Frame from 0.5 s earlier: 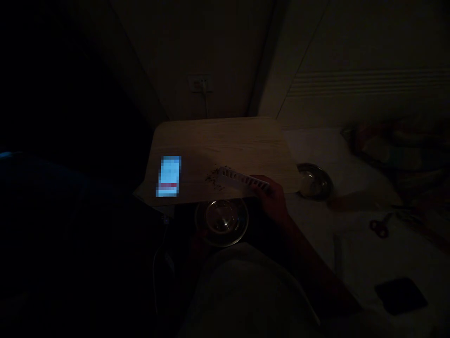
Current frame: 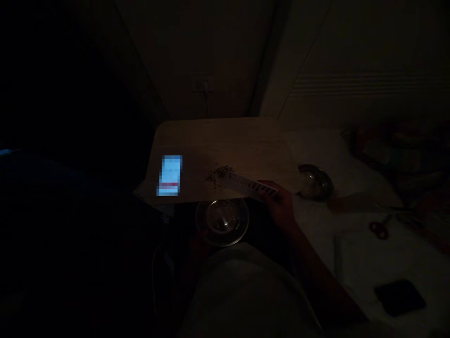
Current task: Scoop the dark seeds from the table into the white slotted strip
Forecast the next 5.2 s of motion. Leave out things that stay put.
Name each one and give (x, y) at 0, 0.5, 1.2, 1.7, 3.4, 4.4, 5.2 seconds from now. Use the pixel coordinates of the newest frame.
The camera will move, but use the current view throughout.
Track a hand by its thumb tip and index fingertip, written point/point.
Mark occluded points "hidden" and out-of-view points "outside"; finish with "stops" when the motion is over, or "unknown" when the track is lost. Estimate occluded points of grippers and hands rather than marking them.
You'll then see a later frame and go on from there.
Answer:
right hand: (260, 191)/(256, 185) (262, 194)/(258, 187) (254, 196)/(250, 190) (255, 193)/(251, 186) (259, 190)/(257, 183) (261, 194)/(258, 187) (254, 195)/(249, 189)

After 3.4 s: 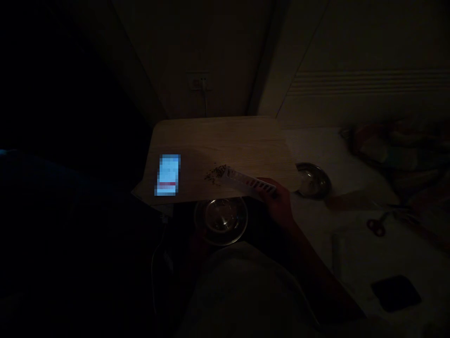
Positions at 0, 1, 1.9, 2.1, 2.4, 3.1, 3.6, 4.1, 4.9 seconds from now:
white card with dark slot-like stripes: (248, 182) (250, 188) (242, 190) (239, 198) (240, 188) (244, 176) (240, 181) (246, 184) (246, 191)
right hand: (258, 189)/(256, 182) (259, 192)/(257, 186) (253, 194)/(247, 188) (249, 200)/(244, 195) (248, 192)/(246, 187) (254, 181)/(250, 174) (251, 186)/(247, 178) (257, 190)/(253, 184) (256, 194)/(253, 188)

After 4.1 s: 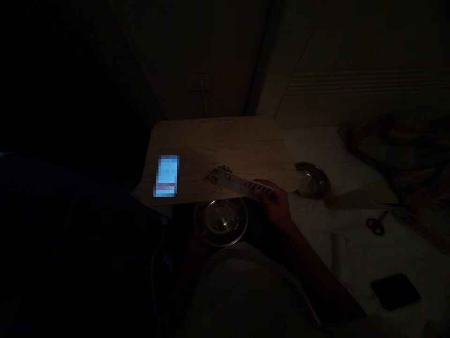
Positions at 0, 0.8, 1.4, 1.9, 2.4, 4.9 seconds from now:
white card with dark slot-like stripes: (245, 185) (245, 192) (245, 189) (239, 200) (242, 181) (235, 191)
right hand: (256, 191)/(252, 184) (256, 195)/(252, 189) (255, 193)/(250, 187) (251, 200)/(246, 195) (251, 186)/(248, 180) (245, 195)/(240, 189)

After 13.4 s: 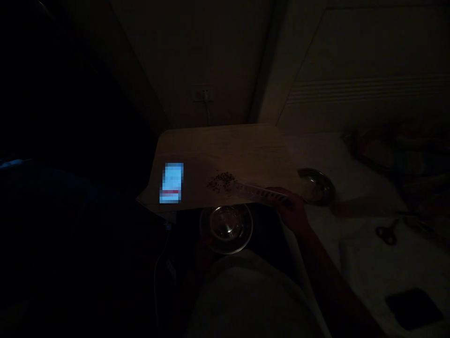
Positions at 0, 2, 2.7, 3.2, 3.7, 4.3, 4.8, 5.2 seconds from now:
white card with dark slot-like stripes: (260, 193) (263, 196) (260, 195) (258, 197) (260, 201) (267, 192) (271, 187) (271, 187)
right hand: (269, 198)/(264, 193) (270, 198)/(266, 193) (269, 198)/(263, 193) (269, 201)/(264, 196) (268, 204)/(264, 199) (278, 195)/(279, 188) (283, 191)/(285, 185) (282, 192)/(285, 185)

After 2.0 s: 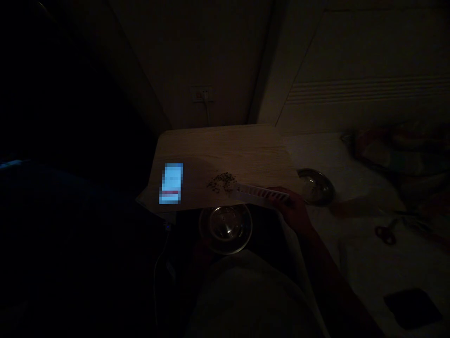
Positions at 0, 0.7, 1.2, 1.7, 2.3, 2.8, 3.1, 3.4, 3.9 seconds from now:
white card with dark slot-like stripes: (262, 196) (259, 196) (257, 198) (259, 202) (267, 192) (270, 187) stops
right hand: (270, 198)/(266, 193) (268, 198)/(263, 193) (268, 201)/(264, 196) (267, 205)/(264, 199) (277, 196)/(279, 189) (283, 192)/(285, 185) (281, 193)/(284, 185) (282, 192)/(284, 185) (280, 191)/(280, 186)

